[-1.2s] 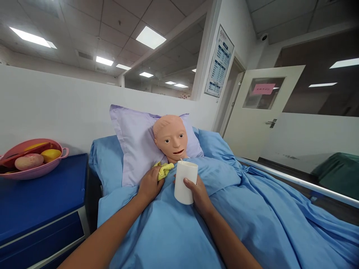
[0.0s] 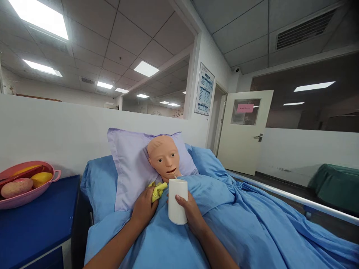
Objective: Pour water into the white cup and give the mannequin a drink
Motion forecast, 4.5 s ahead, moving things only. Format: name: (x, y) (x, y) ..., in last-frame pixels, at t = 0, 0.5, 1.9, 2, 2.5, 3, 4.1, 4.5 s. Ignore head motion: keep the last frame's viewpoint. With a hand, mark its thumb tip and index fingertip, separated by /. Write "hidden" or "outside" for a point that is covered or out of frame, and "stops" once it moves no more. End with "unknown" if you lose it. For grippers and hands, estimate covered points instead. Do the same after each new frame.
white cup with straw: (178, 201) (177, 202) (189, 199) (188, 199) (188, 200) (187, 200) (90, 203) (58, 204)
yellow cloth: (158, 191) (158, 191) (173, 172) (171, 176) (175, 168) (170, 177) (70, 193) (2, 227)
left hand: (154, 198)/(156, 189) (154, 197)/(155, 188) (176, 182)/(179, 177) (174, 185)/(177, 180) (182, 178)/(183, 175) (175, 187)/(177, 183) (43, 209)/(68, 194) outside/(6, 223)
right hand: (175, 194)/(172, 190) (174, 194)/(172, 191) (188, 193)/(187, 184) (188, 193)/(188, 185) (188, 192)/(186, 185) (186, 193)/(185, 186) unknown

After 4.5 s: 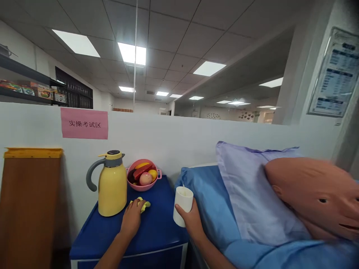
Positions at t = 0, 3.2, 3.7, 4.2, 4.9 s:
white cup with straw: (183, 206) (166, 198) (166, 198) (165, 198) (161, 245)
yellow thermos jug with gray handle: (112, 186) (112, 186) (112, 186) (112, 186) (108, 195)
left hand: (136, 211)/(145, 203) outside unknown

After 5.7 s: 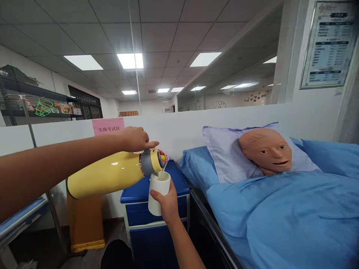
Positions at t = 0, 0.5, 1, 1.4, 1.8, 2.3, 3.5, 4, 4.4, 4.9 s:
white cup with straw: (159, 193) (155, 198) (154, 202) (155, 204) (156, 204) (156, 206) (170, 217) (194, 199) (269, 194) (306, 187)
yellow cloth: (157, 179) (157, 179) (157, 179) (157, 179) (157, 179) (157, 179) (157, 179) (157, 179) (161, 177) (221, 179)
yellow thermos jug with gray handle: (115, 173) (116, 171) (124, 170) (130, 170) (132, 169) (128, 170) hidden (132, 170) (132, 170) hidden
right hand: (151, 190)/(158, 177) (146, 196)/(154, 182) (143, 199)/(152, 186) (145, 200)/(154, 187) (146, 198)/(155, 186) (145, 201)/(153, 188) (165, 210)/(168, 204) (188, 197)/(191, 185) (258, 191)/(261, 180) (297, 181)/(300, 177)

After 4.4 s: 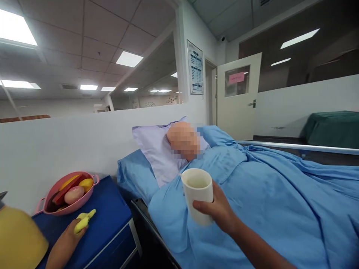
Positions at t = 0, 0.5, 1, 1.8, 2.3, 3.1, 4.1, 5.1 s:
white cup with straw: (198, 196) (210, 165) (212, 166) (210, 169) (212, 166) stops
yellow cloth: (84, 221) (160, 187) (188, 163) (187, 168) stops
left hand: (86, 225)/(84, 221) (161, 182)/(151, 184) (187, 159)/(185, 157) (183, 164)/(185, 161) stops
right hand: (190, 202)/(189, 181) (206, 164)/(206, 159) (208, 164)/(205, 158) (206, 168)/(201, 161) (209, 161)/(204, 160) (208, 160)/(204, 158) (208, 164)/(203, 158) (207, 164)/(203, 159)

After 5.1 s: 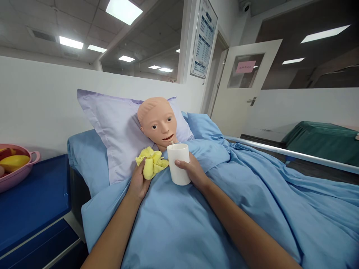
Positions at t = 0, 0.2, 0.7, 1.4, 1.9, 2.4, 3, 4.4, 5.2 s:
white cup with straw: (179, 164) (180, 163) (179, 165) (180, 164) (181, 165) (189, 161) (188, 161) (190, 159) (178, 168)
yellow cloth: (152, 162) (152, 162) (152, 162) (153, 162) (153, 161) (181, 132) (175, 146) (168, 142) (148, 159)
left hand: (146, 156)/(151, 152) (146, 156)/(150, 151) (146, 157)/(151, 154) (146, 157)/(150, 154) (148, 155)/(150, 153) (179, 140)/(180, 135) (171, 148)/(181, 144) (173, 152)/(178, 150) (146, 157)/(143, 158)
right hand: (173, 161)/(172, 152) (173, 160)/(172, 151) (173, 161)/(172, 154) (173, 161)/(172, 153) (174, 163)/(174, 151) (184, 154)/(187, 146) (185, 152)/(186, 146) (187, 153)/(188, 146) (172, 166)/(172, 155)

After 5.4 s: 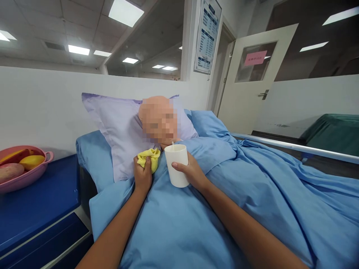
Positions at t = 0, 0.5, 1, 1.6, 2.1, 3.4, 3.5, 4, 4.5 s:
white cup with straw: (177, 166) (177, 164) (178, 165) (178, 164) (179, 163) (188, 160) stops
yellow cloth: (149, 158) (149, 158) (149, 157) (149, 158) (149, 157) (185, 136) (181, 138) (174, 142) (173, 140)
left hand: (147, 156)/(145, 156) (147, 156)/(145, 157) (147, 155)/(146, 156) (148, 155)/(146, 156) (148, 155)/(146, 157) (176, 141)/(182, 137) (179, 140)/(183, 138) (177, 148)/(179, 146) (176, 148)/(180, 143)
right hand: (170, 162)/(171, 154) (171, 159)/(170, 152) (170, 160)/(170, 153) (173, 156)/(172, 153) (173, 154)/(173, 152) (188, 148)/(186, 144) stops

